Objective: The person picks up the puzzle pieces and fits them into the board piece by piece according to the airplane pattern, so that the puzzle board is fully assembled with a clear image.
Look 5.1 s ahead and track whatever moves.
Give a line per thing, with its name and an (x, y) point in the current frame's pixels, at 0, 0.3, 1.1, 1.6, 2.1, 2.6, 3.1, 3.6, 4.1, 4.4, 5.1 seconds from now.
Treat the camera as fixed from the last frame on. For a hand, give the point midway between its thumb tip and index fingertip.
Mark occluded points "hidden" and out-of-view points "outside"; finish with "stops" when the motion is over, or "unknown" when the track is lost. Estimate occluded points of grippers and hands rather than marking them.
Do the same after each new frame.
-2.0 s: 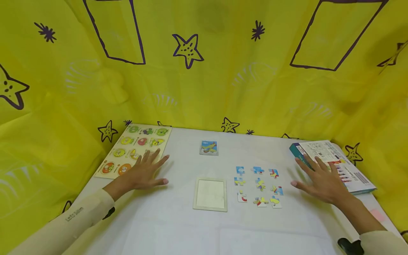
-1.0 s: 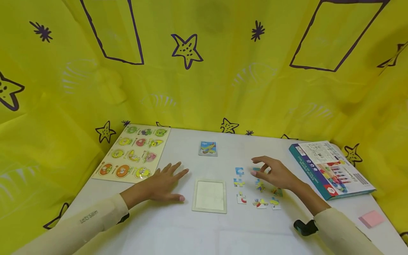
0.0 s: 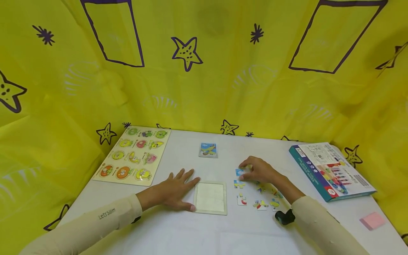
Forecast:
blue sky corner puzzle piece: (240, 172) (240, 172) (236, 170) (230, 173) (222, 181) (215, 186) (209, 189) (203, 188) stops
right hand: (242, 173) (242, 173) (239, 171) (233, 173) (226, 179) (220, 185) (212, 191) (207, 190) stops

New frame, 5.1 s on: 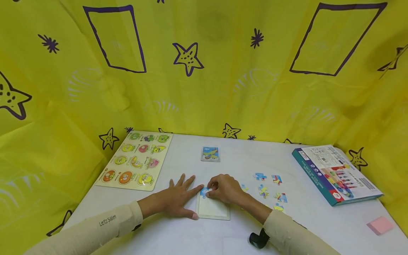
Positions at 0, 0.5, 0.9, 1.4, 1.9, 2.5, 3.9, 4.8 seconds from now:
blue sky edge puzzle piece: (260, 176) (260, 176) (260, 176) hidden hidden (260, 176) (256, 173) (238, 183)
right hand: (210, 193) (210, 193) (215, 188) (240, 177) (256, 173) (264, 176) (259, 173) (241, 183)

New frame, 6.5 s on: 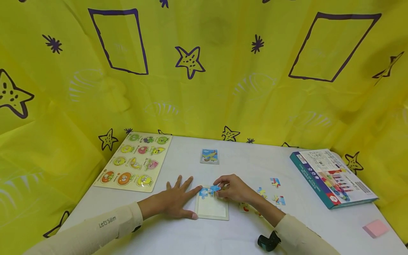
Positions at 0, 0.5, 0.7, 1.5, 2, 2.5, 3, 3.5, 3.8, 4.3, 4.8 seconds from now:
right hand: (217, 191) (217, 193) (216, 193) (217, 194) (218, 194) (217, 193) (217, 194) (218, 192) (225, 187) (248, 176) (268, 175)

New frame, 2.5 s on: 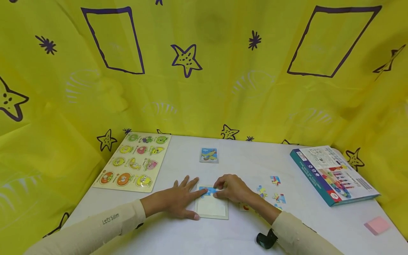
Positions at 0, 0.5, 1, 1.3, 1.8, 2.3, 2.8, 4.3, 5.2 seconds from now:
blue and red corner puzzle piece: (275, 180) (275, 180) (275, 180) (275, 180) (275, 180) (275, 180) (275, 179) (275, 176) (261, 180)
right hand: (216, 193) (216, 193) (217, 191) (224, 186) (248, 174) (268, 173) (277, 179) (275, 177) (261, 180)

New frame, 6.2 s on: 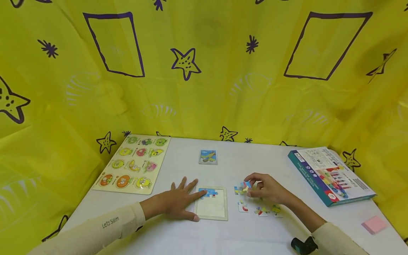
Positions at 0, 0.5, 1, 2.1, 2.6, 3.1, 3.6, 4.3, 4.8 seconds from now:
blue and red corner puzzle piece: (246, 186) (239, 186) (229, 190) (220, 193) stops
right hand: (249, 189) (242, 189) (231, 193) (223, 195) (223, 196) (224, 195) (224, 196) (238, 187) (244, 191)

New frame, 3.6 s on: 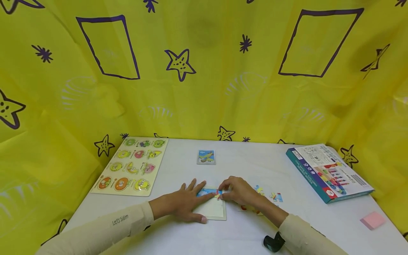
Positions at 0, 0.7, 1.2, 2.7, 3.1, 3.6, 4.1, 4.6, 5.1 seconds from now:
blue and yellow edge puzzle piece: (237, 190) (237, 190) (238, 189) (232, 191) (226, 196) (217, 200) (211, 202) (201, 202) (200, 202)
left hand: (215, 207) (203, 202) stops
right hand: (222, 195) (236, 187) (242, 190) (236, 191) (230, 194) (221, 202) (215, 204) (204, 204) (204, 204)

